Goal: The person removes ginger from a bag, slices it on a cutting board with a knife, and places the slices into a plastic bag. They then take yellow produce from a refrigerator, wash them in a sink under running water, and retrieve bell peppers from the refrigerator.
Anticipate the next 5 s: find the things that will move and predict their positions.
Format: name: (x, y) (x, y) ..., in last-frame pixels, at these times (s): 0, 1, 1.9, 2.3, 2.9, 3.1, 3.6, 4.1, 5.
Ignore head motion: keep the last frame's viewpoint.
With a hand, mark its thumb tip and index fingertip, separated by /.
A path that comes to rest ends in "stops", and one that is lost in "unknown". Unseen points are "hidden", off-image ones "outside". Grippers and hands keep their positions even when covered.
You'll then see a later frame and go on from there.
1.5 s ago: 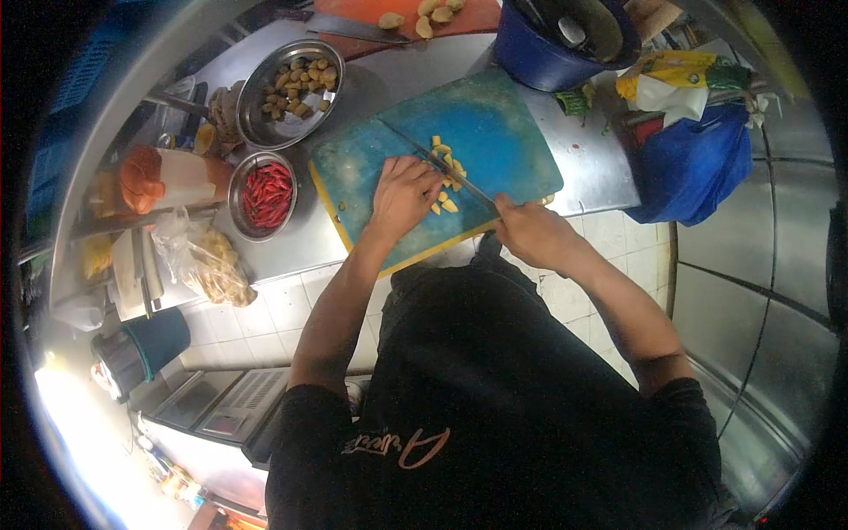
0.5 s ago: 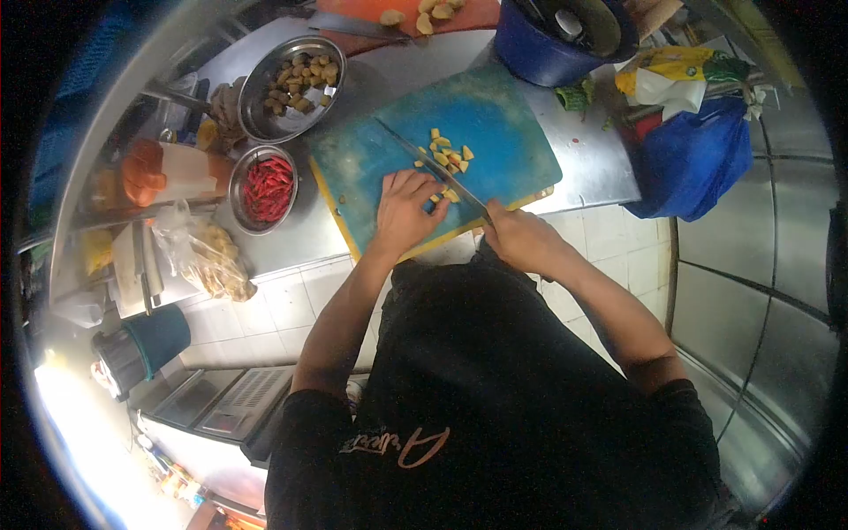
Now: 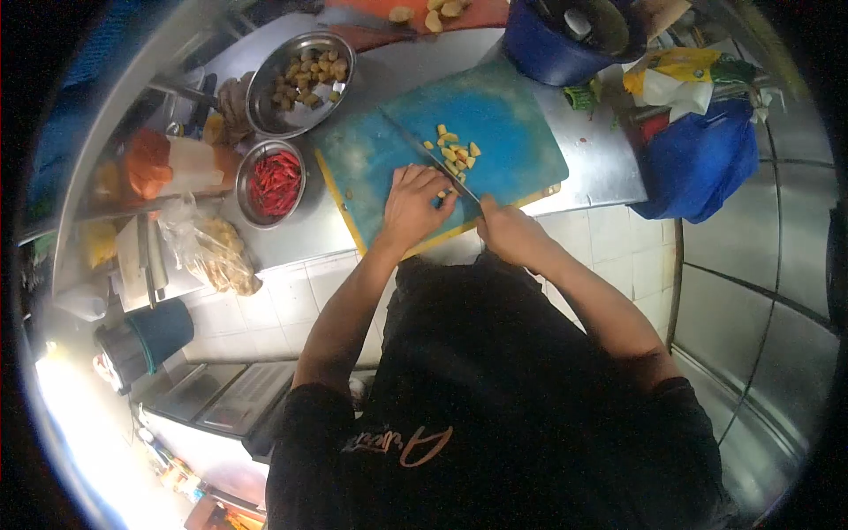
chef's knife with brown handle: (457, 184) (456, 185) (470, 157) (461, 178) (476, 145) (489, 140) (441, 198) (427, 192) (491, 120)
handful of chopped ginger pieces: (453, 155) (453, 155) (453, 155) (453, 155) (453, 155) (453, 155) (453, 155) (453, 155) (461, 170)
left hand: (449, 198)/(448, 186) (424, 180)/(424, 172) (433, 175)/(435, 166) (431, 173)/(431, 169) (430, 145)/(433, 134) (439, 131)/(443, 118) (413, 201)/(412, 194) (414, 201)/(413, 194) (461, 152)/(463, 150)
right hand: (482, 221)/(489, 209) (490, 225)/(496, 210) (492, 199)/(503, 188) (493, 217)/(501, 203) (497, 194)/(508, 187) (510, 189)/(522, 187) (471, 238)/(480, 222) (456, 229)/(465, 218) (508, 137)/(511, 118)

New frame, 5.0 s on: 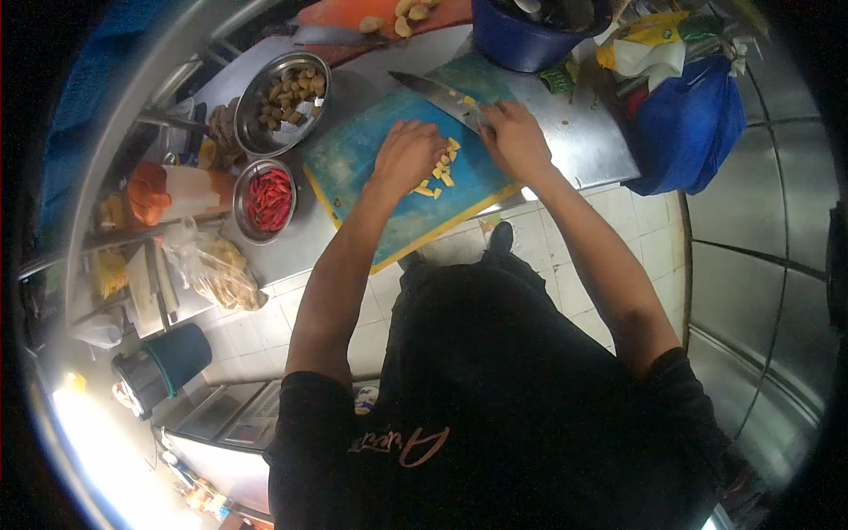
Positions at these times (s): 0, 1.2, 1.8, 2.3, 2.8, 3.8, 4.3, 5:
handful of chopped ginger pieces: (441, 167) (430, 164) (444, 155) (444, 153) (454, 168) (538, 220) (742, 71) hidden
left hand: (440, 149)/(443, 147) (337, 216)/(334, 203) (457, 157)/(432, 121) (459, 152)/(442, 136) (468, 167)/(459, 158) (498, 215)/(491, 205) unknown
right hand: (484, 128)/(485, 109) (448, 140)/(440, 132) (476, 144)/(483, 141) (524, 237)/(526, 234) (474, 217)/(458, 230) (533, 179)/(530, 202) unknown

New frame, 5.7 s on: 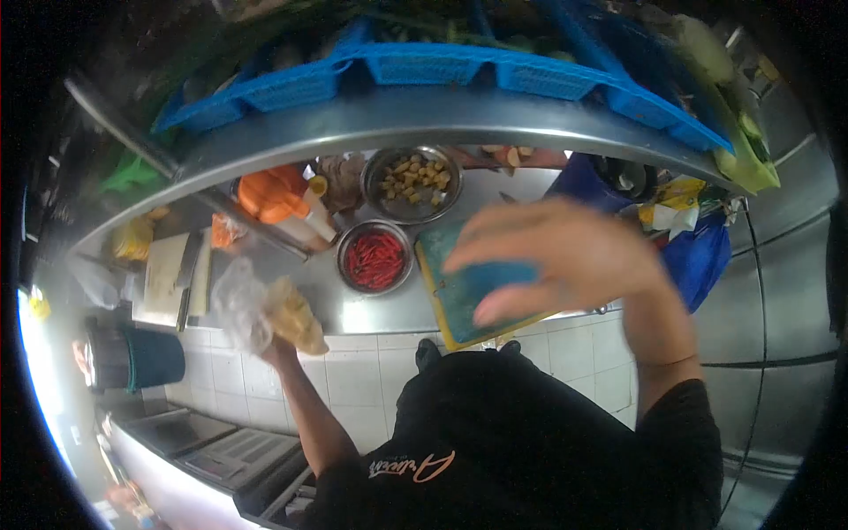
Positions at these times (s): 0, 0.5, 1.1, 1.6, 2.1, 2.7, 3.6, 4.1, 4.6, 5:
clear plastic bag of ginger: (278, 313) (450, 292) (529, 290) (527, 288) (573, 294) (529, 249) (527, 290) (526, 269) stops
left hand: (265, 320)/(250, 310) (440, 294)/(420, 278) (544, 271)/(536, 247) (517, 280)/(518, 262) (581, 307)/(588, 294) (546, 274)/(550, 265) (543, 293)/(547, 263) (608, 138)/(613, 82) (584, 124)/(596, 82) (585, 124)/(592, 82)
right hand: (491, 308)/(458, 252) (458, 283)/(452, 275) (569, 231)/(554, 237) (536, 298)/(521, 270) (622, 278)/(619, 269) (561, 269)/(553, 279) (556, 280)/(555, 263) (625, 14)/(621, 15) (586, 15)/(577, 10) (638, 69)/(610, 60)

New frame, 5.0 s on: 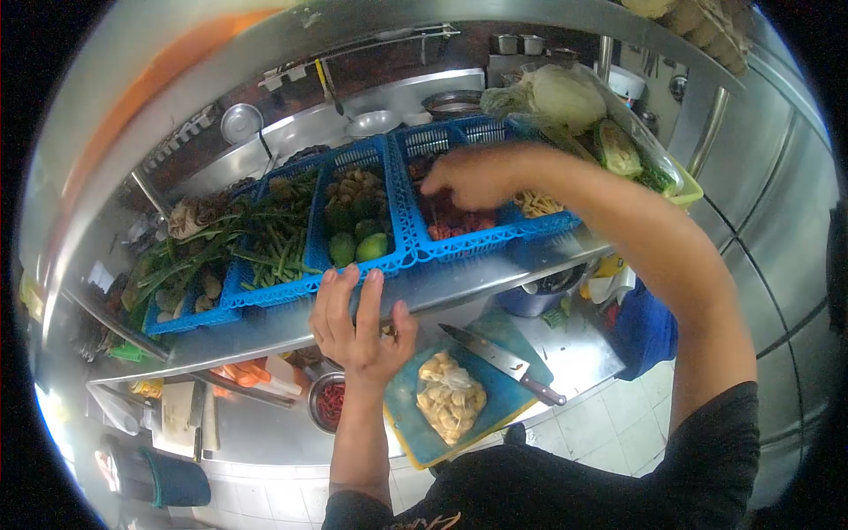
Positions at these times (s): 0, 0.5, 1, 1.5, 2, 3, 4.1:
right hand: (459, 199)/(436, 202) (443, 176)/(428, 174) (433, 173)/(429, 172) (442, 159)/(432, 158) (443, 166)/(432, 166) (452, 166)/(448, 169) (428, 173)/(414, 166)

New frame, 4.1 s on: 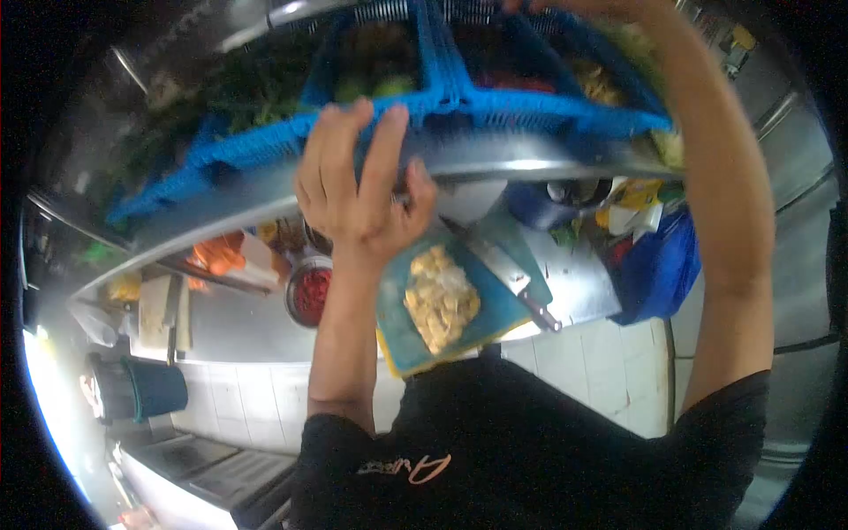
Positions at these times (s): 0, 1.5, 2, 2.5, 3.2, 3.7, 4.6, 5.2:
clear plastic bag of ginger: (441, 297) (523, 256) (556, 248) (558, 250) (562, 246) (554, 249) (579, 257) (572, 258)
left hand: (410, 156)/(402, 111) (531, 290)/(540, 274) (548, 306)/(551, 275) (433, 305)/(428, 286) (433, 179)/(423, 167) (435, 198)/(428, 186) (560, 251)/(561, 240) (554, 251)/(547, 244)
right hand: (483, 17)/(463, 12) (517, 295)/(543, 246) (567, 278)/(580, 253) (511, 265)/(515, 240) (536, 308)/(539, 290) (567, 248)/(565, 232) (624, 226)/(622, 215) (577, 251)/(580, 246)

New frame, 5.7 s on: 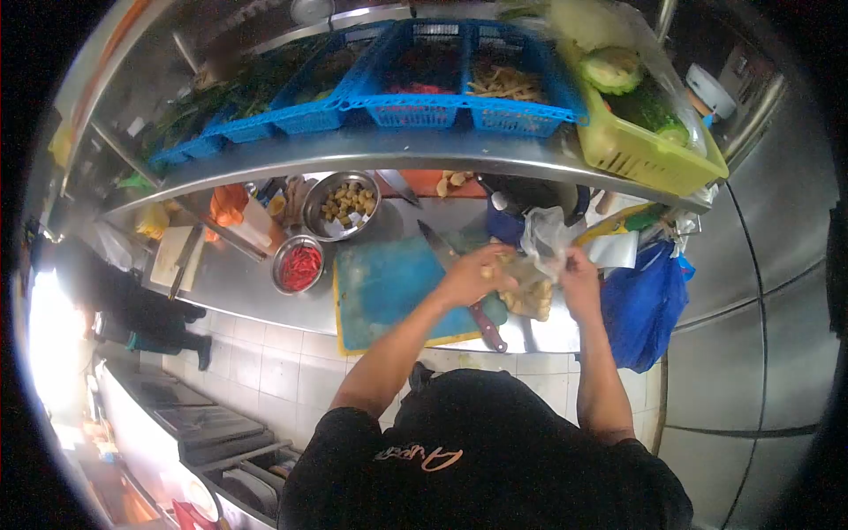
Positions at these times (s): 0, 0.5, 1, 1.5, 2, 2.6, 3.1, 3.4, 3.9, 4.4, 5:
clear plastic bag of ginger: (530, 276) (514, 275) (489, 294) (529, 278) (520, 238) (520, 300) (608, 421) (649, 522) outside outside hidden
left hand: (508, 275)/(502, 252) (486, 271)/(484, 262) (525, 282)/(532, 266) (508, 292)/(511, 266) (547, 276)/(549, 232) (553, 309)/(551, 270) (600, 392)/(615, 390) (659, 477)/(650, 476) outside outside unknown
right hand: (549, 265)/(548, 256) (569, 252)/(573, 230) (535, 247)/(520, 244) (565, 250)/(547, 242) (514, 287)/(532, 246) (540, 296)/(531, 284) (700, 396)/(687, 395) (714, 525)/(704, 518) outside unknown

